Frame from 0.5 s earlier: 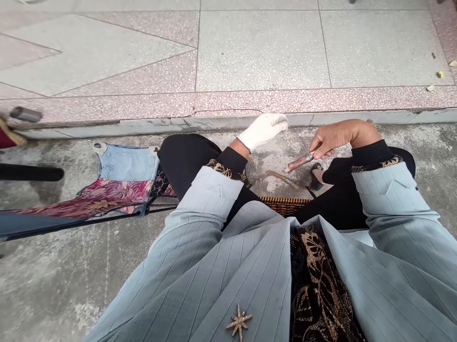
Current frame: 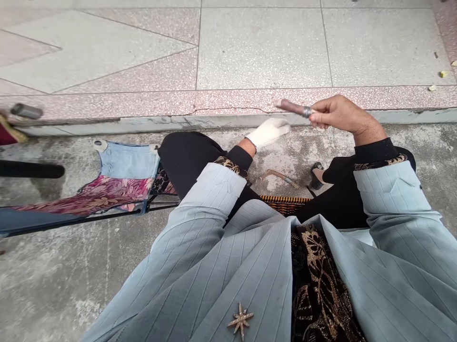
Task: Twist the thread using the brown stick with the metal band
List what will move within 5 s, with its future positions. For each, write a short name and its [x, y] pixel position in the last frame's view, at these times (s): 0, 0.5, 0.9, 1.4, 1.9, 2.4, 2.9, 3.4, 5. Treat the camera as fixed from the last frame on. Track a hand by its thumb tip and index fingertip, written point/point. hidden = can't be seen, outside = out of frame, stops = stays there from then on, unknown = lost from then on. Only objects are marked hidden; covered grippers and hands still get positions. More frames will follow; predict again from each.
brown stick with metal band: [323, 118] [337, 136] [340, 92] [341, 121] [327, 115] [341, 129] [323, 120] [334, 120] [327, 147]
left hand: [292, 129]/[289, 136] [294, 137]/[292, 140] [295, 132]/[294, 139] [295, 136]/[296, 140] [293, 133]/[291, 138] [292, 136]/[292, 138] [292, 132]/[290, 137] [298, 144]/[295, 148] [292, 135]/[290, 140]
right hand: [307, 124]/[313, 128] [313, 148]/[319, 148] [328, 93]/[331, 102] [310, 117]/[316, 118] [312, 114]/[315, 119] [316, 137]/[322, 137] [309, 123]/[312, 128] [313, 118]/[317, 119] [309, 151]/[313, 149]

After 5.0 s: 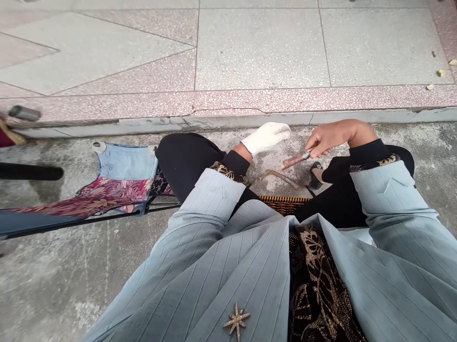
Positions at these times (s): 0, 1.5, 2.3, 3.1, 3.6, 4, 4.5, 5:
brown stick with metal band: [326, 146] [323, 65] [313, 109] [316, 132] [329, 90] [333, 121] [329, 82] [334, 116]
left hand: [290, 135]/[288, 140] [291, 101]/[287, 112] [297, 102]/[294, 112] [288, 113]/[287, 118] [294, 124]/[288, 133] [288, 113]/[285, 121] [295, 121]/[290, 129] [290, 120]/[286, 127]
right hand: [307, 151]/[311, 149] [310, 65]/[315, 77] [301, 113]/[305, 119] [301, 142]/[308, 143] [317, 88]/[321, 98] [311, 128]/[319, 128] [321, 77]/[323, 87] [313, 119]/[318, 122]

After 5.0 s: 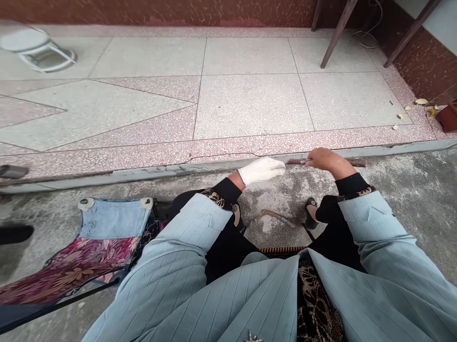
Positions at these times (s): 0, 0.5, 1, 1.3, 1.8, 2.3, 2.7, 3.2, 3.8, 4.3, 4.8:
brown stick with metal band: [323, 162] [313, 148] [317, 160] [311, 177] [315, 149] [321, 173] [311, 147] [319, 159] [305, 157] [313, 158] [306, 160]
curved stick wound with thread: [276, 215] [276, 215] [276, 215] [276, 215] [276, 215] [276, 215] [276, 215] [276, 211] [272, 203] [266, 202] [264, 200]
left hand: [285, 172]/[282, 177] [285, 165]/[288, 168] [287, 176]/[285, 179] [289, 178]/[288, 180] [296, 179]/[295, 185] [287, 180]/[286, 179] [292, 174]/[290, 179] [289, 180]/[287, 183] [285, 163]/[284, 169] [287, 172]/[283, 174] [286, 168]/[285, 172]
right hand: [305, 166]/[310, 167] [306, 149]/[311, 157] [300, 164]/[305, 166] [304, 190]/[307, 189] [304, 146]/[308, 151] [304, 187]/[313, 186] [304, 146]/[310, 153] [300, 158]/[305, 161] [294, 160]/[296, 165] [296, 157]/[301, 158] [296, 165]/[298, 170]

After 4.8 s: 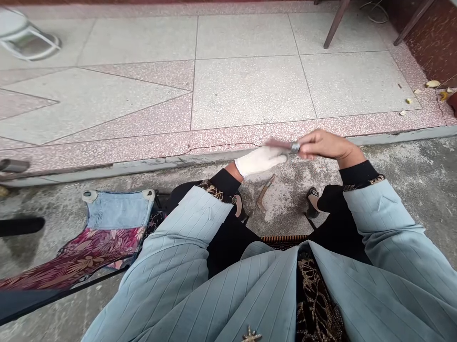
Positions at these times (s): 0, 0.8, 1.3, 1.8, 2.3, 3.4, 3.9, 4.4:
brown stick with metal band: [307, 149] [311, 166] [315, 134] [310, 172] [310, 148] [311, 149] [323, 172] [322, 137]
curved stick wound with thread: [264, 191] [263, 191] [263, 191] [263, 191] [263, 191] [264, 202] [283, 192] [277, 194]
left hand: [286, 158]/[285, 162] [278, 144]/[277, 151] [292, 166]/[291, 167] [286, 161]/[285, 164] [290, 170]/[286, 173] [295, 176]/[291, 181] [280, 166]/[278, 165] [285, 165]/[284, 161]
right hand: [296, 155]/[298, 159] [298, 173]/[299, 170] [303, 132]/[308, 140] [298, 183]/[302, 185] [302, 148]/[309, 155] [303, 150]/[307, 158] [305, 182]/[309, 184] [312, 134]/[320, 144]

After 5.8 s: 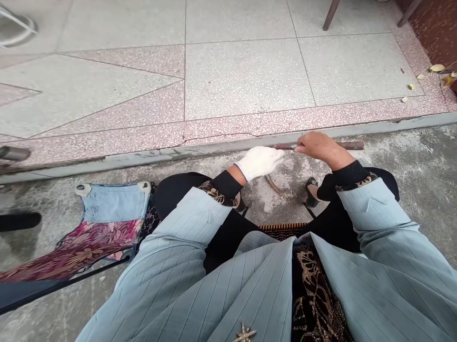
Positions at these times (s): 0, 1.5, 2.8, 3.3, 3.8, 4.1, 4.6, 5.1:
brown stick with metal band: [318, 146] [296, 136] [317, 130] [306, 178] [308, 142] [318, 152] [310, 174] [316, 137]
left hand: [282, 159]/[278, 160] [280, 176]/[277, 182] [295, 167]/[292, 175] [281, 164]/[281, 167] [290, 170]/[289, 174] [287, 171]/[283, 176] [286, 171]/[285, 174] [291, 175]/[289, 180]
right hand: [294, 151]/[301, 151] [287, 134]/[294, 143] [306, 127]/[314, 137] [297, 190]/[299, 190] [294, 138]/[303, 148] [295, 155]/[301, 155] [300, 186]/[306, 187] [297, 133]/[306, 140]

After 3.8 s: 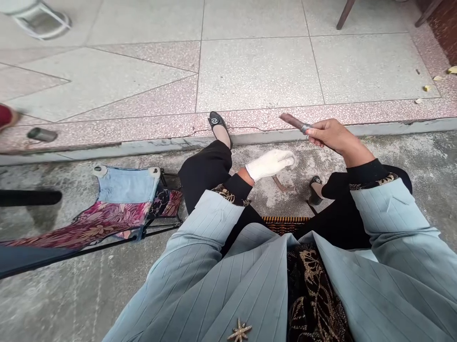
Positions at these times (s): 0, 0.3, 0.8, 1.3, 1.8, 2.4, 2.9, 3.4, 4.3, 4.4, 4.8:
brown stick with metal band: [314, 134] [323, 147] [314, 167] [323, 130] [324, 159] [324, 118] [328, 152] [323, 122] [325, 156] [316, 167] [323, 121]
curved stick wound with thread: [278, 183] [278, 183] [278, 183] [278, 183] [278, 183] [279, 183] [272, 184] [272, 184] [270, 188] stops
left hand: [294, 162]/[293, 167] [292, 163]/[287, 169] [290, 163]/[290, 167] [295, 167]/[293, 172] [286, 155]/[285, 159] [296, 168]/[295, 172] [285, 157]/[284, 162] [294, 162]/[291, 168] [282, 148]/[283, 151] [281, 147]/[283, 150] [296, 166]/[295, 170]
right hand: [301, 130]/[308, 141] [300, 149]/[306, 150] [303, 178]/[310, 180] [304, 126]/[312, 134] [304, 175]/[311, 175] [315, 102]/[315, 120] [302, 162]/[305, 161] [312, 111]/[314, 126] [302, 172]/[305, 169] [305, 176]/[304, 171] [308, 116]/[317, 126]

